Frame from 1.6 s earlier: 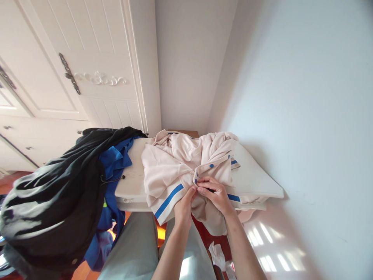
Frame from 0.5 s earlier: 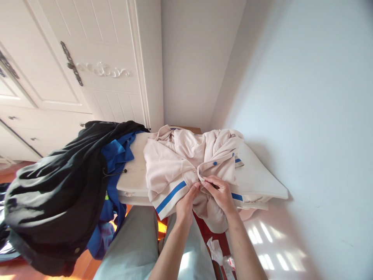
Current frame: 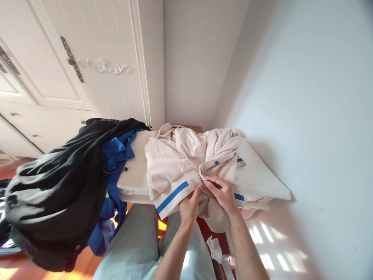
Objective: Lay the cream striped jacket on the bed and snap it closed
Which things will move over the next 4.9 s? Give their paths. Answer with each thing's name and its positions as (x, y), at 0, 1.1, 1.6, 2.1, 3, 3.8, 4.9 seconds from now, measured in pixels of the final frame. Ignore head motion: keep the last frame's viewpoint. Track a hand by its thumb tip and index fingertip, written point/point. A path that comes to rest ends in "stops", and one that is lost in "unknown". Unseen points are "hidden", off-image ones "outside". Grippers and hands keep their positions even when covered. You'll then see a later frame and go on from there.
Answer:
left hand: (200, 184)/(196, 180) (200, 185)/(195, 180) (200, 184)/(195, 181) (199, 184)/(197, 184) (197, 188)/(199, 189) (209, 213)/(213, 208) (198, 188)/(198, 184)
right hand: (205, 181)/(202, 179) (208, 182)/(203, 175) (208, 184)/(202, 174) (206, 185)/(203, 178) (204, 185)/(200, 182) (207, 183)/(204, 183) (207, 186)/(205, 188)

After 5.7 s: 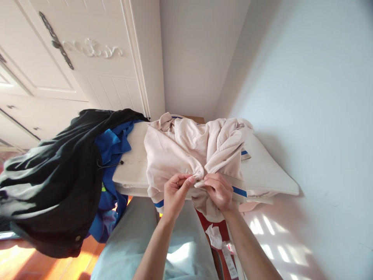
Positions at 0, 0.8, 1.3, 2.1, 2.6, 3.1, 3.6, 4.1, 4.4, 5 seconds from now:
left hand: (194, 178)/(192, 177) (197, 183)/(197, 175) (198, 184)/(198, 179) (195, 182)/(194, 176) (193, 178)/(195, 172) (195, 169)/(203, 170) (200, 168)/(205, 160) (202, 169)/(204, 165) (199, 170)/(203, 161) (199, 166)/(203, 155)
right hand: (204, 182)/(202, 184) (207, 182)/(198, 177) (209, 183)/(200, 181) (202, 184)/(201, 180) (217, 179)/(210, 178) (216, 171)/(208, 169) (210, 170)/(203, 170) (207, 171)/(201, 172) (207, 169)/(203, 169) (204, 171)/(203, 171)

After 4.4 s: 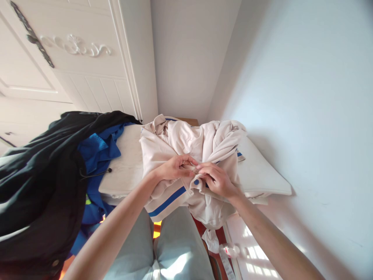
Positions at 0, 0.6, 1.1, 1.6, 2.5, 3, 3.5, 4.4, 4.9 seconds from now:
left hand: (196, 176)/(199, 166) (195, 172)/(199, 160) (195, 173)/(197, 166) (195, 178)/(198, 169) (188, 174)/(194, 166) (164, 155)/(175, 151) (165, 156)/(167, 159) (193, 155)/(193, 151) (193, 157)/(191, 154)
right hand: (203, 174)/(199, 175) (200, 176)/(199, 176) (201, 179)/(197, 179) (200, 179)/(197, 178) (199, 177)/(196, 174) (222, 160)/(213, 152) (229, 152)/(219, 151) (197, 163)/(194, 168) (197, 163)/(193, 166)

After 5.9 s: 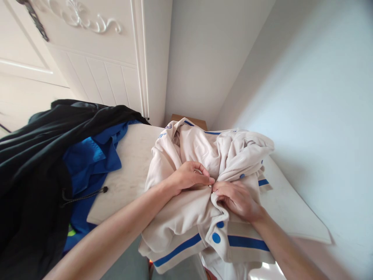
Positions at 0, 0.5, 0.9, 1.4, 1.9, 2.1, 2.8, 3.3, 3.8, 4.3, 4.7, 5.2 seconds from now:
cream jacket with blue stripes: (208, 185) (209, 186) (208, 187) (207, 188) (206, 188) (207, 189) (206, 189) (207, 190) (208, 189) (209, 189) (211, 193) (211, 195)
left hand: (219, 186)/(207, 178) (223, 190)/(209, 182) (217, 194)/(212, 188) (216, 196)/(216, 189) (211, 203)/(214, 193) (216, 200)/(215, 188) (207, 171)/(206, 170) (180, 152)/(184, 149) (172, 164)/(187, 154) (184, 162)/(191, 164) (185, 169)/(189, 165) (186, 172)/(193, 172)
right hand: (220, 194)/(215, 196) (220, 194)/(215, 195) (222, 198)/(220, 200) (219, 196)/(217, 195) (218, 194)/(211, 194) (222, 198)/(214, 194) (223, 198)/(216, 195) (220, 201)/(216, 190) (257, 177)/(250, 170) (257, 172)/(249, 168) (269, 173)/(260, 179) (226, 163)/(218, 170)

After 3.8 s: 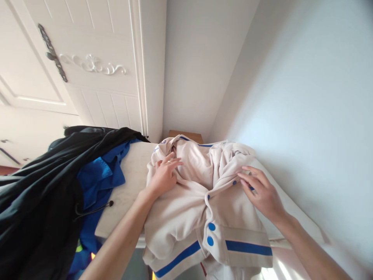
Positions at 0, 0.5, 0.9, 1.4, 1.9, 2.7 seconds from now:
left hand: (171, 176)/(184, 166) (181, 173)/(187, 174) (182, 179)/(185, 175) (182, 181)/(188, 181) (187, 184)/(188, 180) (192, 178)/(191, 179)
right hand: (244, 181)/(237, 175) (245, 177)/(237, 174) (252, 176)/(245, 182) (215, 171)/(209, 177) (215, 180)/(205, 184) (200, 178)/(200, 182)

